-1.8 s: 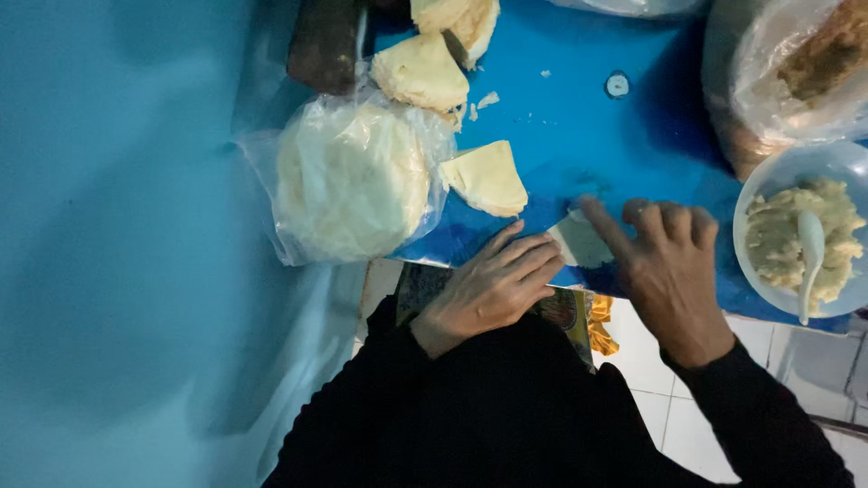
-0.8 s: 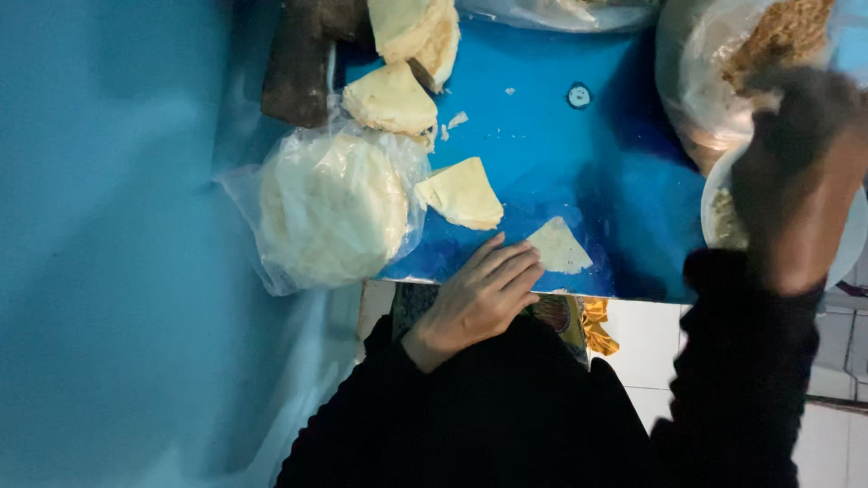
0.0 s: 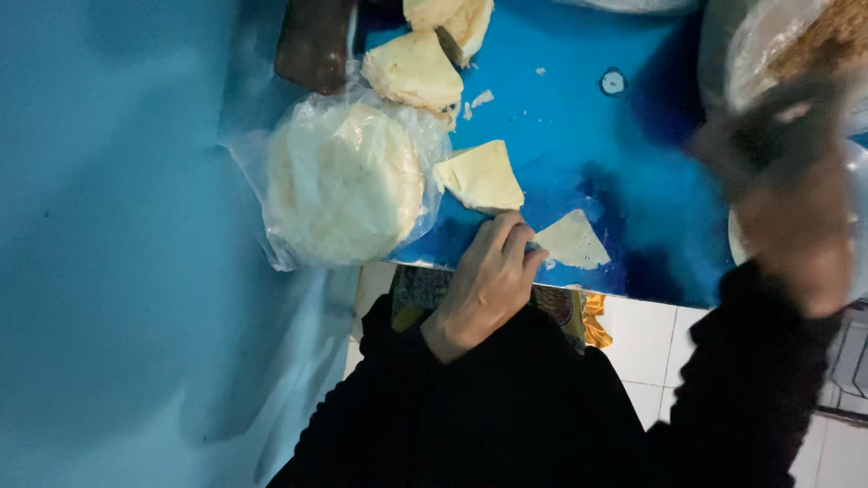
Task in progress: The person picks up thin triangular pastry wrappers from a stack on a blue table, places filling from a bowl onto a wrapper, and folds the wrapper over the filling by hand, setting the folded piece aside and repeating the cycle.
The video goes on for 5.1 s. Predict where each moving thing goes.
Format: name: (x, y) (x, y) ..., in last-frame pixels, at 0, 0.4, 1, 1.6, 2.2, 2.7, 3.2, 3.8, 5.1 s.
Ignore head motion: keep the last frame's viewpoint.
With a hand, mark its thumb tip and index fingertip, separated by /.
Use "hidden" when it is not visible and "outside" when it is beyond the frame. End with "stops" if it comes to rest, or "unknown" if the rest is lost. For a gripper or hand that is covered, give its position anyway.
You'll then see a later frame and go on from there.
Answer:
thin triangular pastry wrapper: (572, 241) (562, 236) (574, 238) (581, 222) (588, 225) (590, 217) (590, 225) (662, 61) hidden
left hand: (544, 254)/(530, 236) (536, 245)/(526, 238) (536, 262)/(557, 241) (557, 242)/(574, 223) (562, 236)/(571, 218) (563, 236)/(574, 217) (570, 266)/(562, 228) (518, 248)/(518, 227) (563, 269)/(565, 244)
right hand: (715, 149)/(758, 124) (578, 254)/(588, 232) (611, 256)/(631, 213) (590, 251)/(599, 210) (594, 234)/(607, 197) (602, 239)/(612, 203) (606, 260)/(611, 219) (652, 127)/(682, 50) (643, 232)/(643, 186)

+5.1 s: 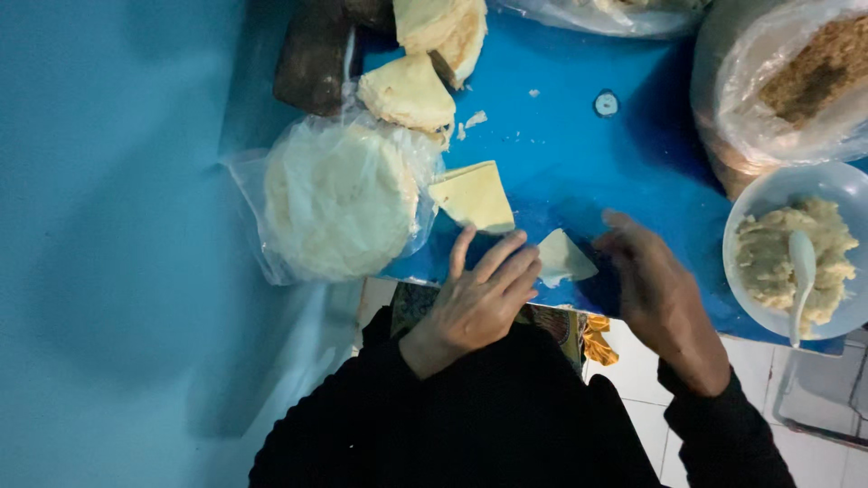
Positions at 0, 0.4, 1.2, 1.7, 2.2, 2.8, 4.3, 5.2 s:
thin triangular pastry wrapper: (563, 259) (561, 259) (561, 262) (546, 267) (538, 257) (546, 265) (543, 248) (549, 260)
left hand: (538, 293)/(540, 268) (528, 298)/(544, 275) (545, 265)/(533, 254) (516, 271)/(504, 244) (522, 274)/(516, 264) (506, 284)/(525, 266) (525, 285)/(534, 266) (530, 273)/(533, 257)
right hand: (613, 259)/(610, 215) (597, 255)/(571, 210) (770, 79)/(788, 86) (766, 100)/(799, 79) (541, 279)/(537, 262) (576, 273)/(587, 254) (563, 280)/(560, 238) (566, 268)/(573, 216)

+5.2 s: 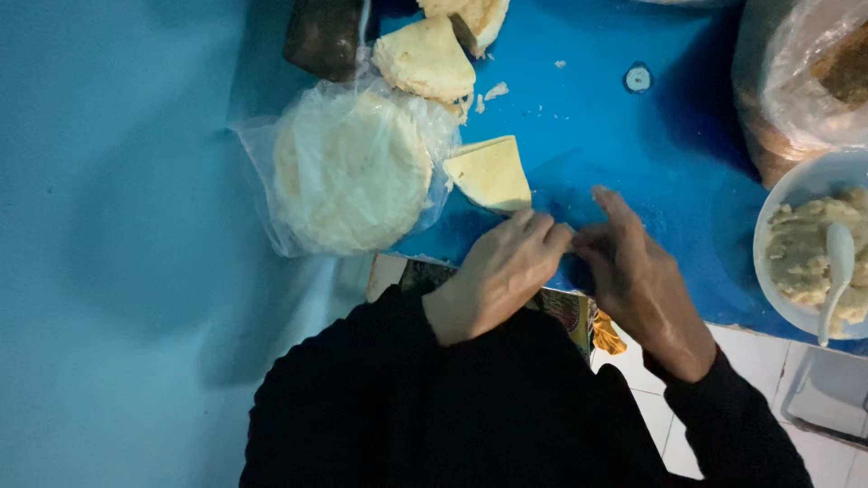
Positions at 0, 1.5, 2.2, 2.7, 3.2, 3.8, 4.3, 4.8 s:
thin triangular pastry wrapper: hidden hidden (616, 166) (601, 220) (678, 216) (581, 238) stops
thin speckled triangular pastry wrapper: hidden hidden hidden (593, 224) (508, 197) (493, 181) stops
left hand: (551, 254)/(555, 237) (472, 219)/(477, 189) (513, 219)/(513, 188) (588, 235)/(589, 210) (500, 192)/(489, 176) (552, 276)/(565, 256) (552, 300)/(562, 262) (557, 298)/(565, 262)
right hand: (590, 250)/(602, 195) (498, 194)/(518, 109) (624, 174)/(653, 123) (601, 234)/(647, 185) (691, 210)/(745, 175) (659, 246)/(655, 209) (748, 311)/(777, 273) (700, 280)/(700, 250)

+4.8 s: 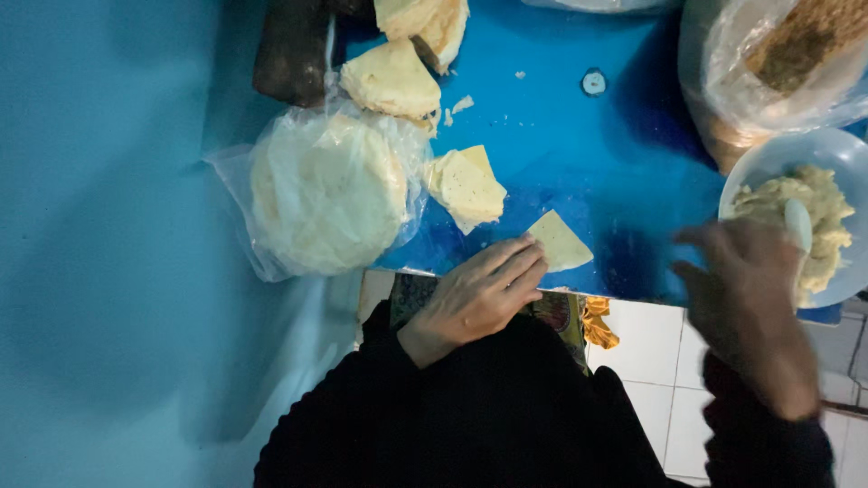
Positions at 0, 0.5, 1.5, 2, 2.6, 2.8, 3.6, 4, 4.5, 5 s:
thin triangular pastry wrapper: (559, 243) (559, 244) (556, 246) (554, 246) (536, 241) (543, 243) (555, 244) (550, 240) (550, 233) (551, 229)
left hand: (541, 298)/(544, 262) (540, 295)/(544, 261) (534, 299)/(542, 263) (521, 279)/(524, 256) (520, 259)/(509, 250) (520, 257)/(508, 250) (512, 284)/(543, 250) (523, 274)/(538, 261) (530, 274)/(544, 251) (541, 242)/(544, 229)
right hand: (673, 268)/(669, 239) (601, 234)/(574, 196) (800, 121)/(793, 109) (768, 30)/outside (539, 251)/(555, 221) (565, 269)/(562, 241) (595, 265)/(606, 209) (559, 289)/(570, 220) (566, 260)/(565, 202) (567, 248)/(574, 179)

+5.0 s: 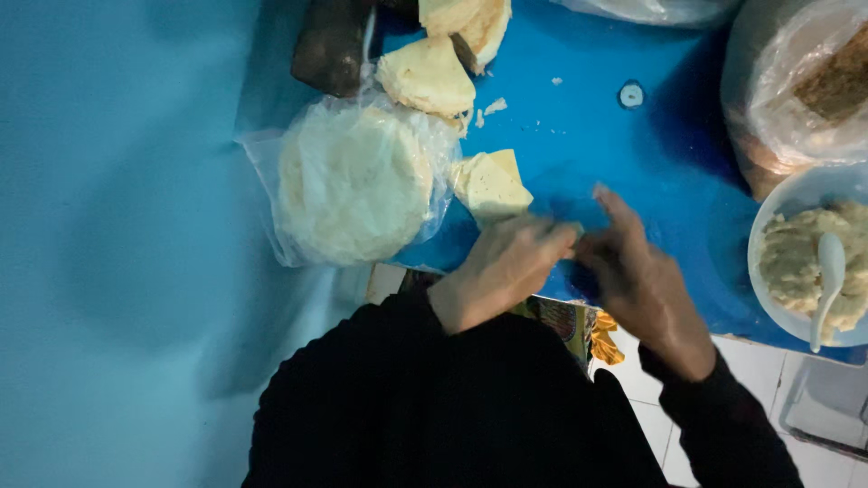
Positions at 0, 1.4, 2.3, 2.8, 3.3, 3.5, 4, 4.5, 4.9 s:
thin speckled triangular pastry wrapper: (494, 190) (494, 190) (574, 223) (590, 257) (582, 254) (584, 255) (583, 258) stops
left hand: (562, 250)/(565, 237) (477, 214)/(480, 175) (511, 200)/(503, 161) (579, 252)/(582, 250) (564, 268)/(557, 236) (564, 291)/(564, 253) (557, 312)/(559, 265) (553, 308)/(554, 271) (552, 308)/(555, 274)
right hand: (588, 258)/(603, 189) (630, 166)/(648, 83) (603, 221)/(617, 120) (608, 253)/(632, 165) (606, 246)/(640, 167) (711, 284)/(749, 225) (739, 316)/(763, 268) (648, 285)/(619, 251) (631, 260)/(601, 221)

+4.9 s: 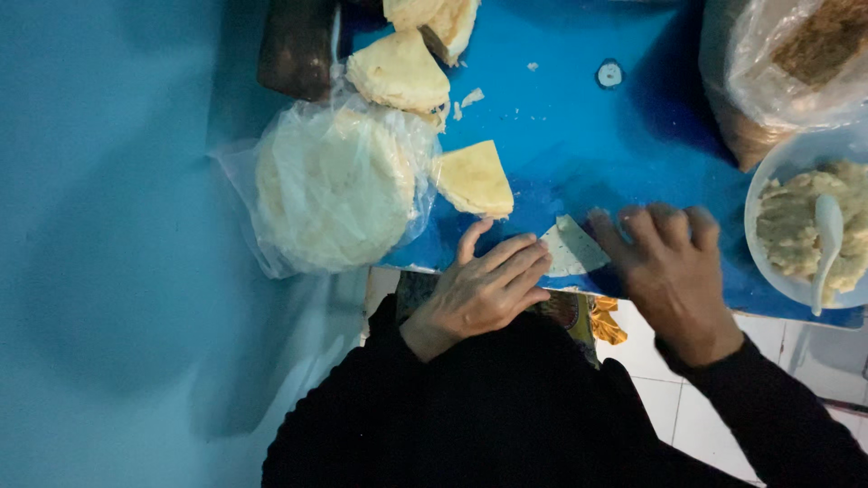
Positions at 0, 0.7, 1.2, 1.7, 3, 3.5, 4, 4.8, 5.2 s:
left hand: (546, 297)/(546, 263) (548, 296)/(547, 261) (546, 296)/(548, 263) (544, 294)/(544, 261) (537, 262)/(522, 256) (551, 278)/(546, 257) (541, 293)/(557, 261) (544, 266)/(555, 253) (560, 243)/(559, 234)
right hand: (622, 242)/(588, 206) (616, 240)/(588, 230) (596, 255)/(571, 218) (850, 135)/(828, 110) (584, 271)/(589, 253) (603, 264)/(626, 230) (587, 271)/(608, 242) (579, 268)/(580, 237) (580, 256)/(590, 192)

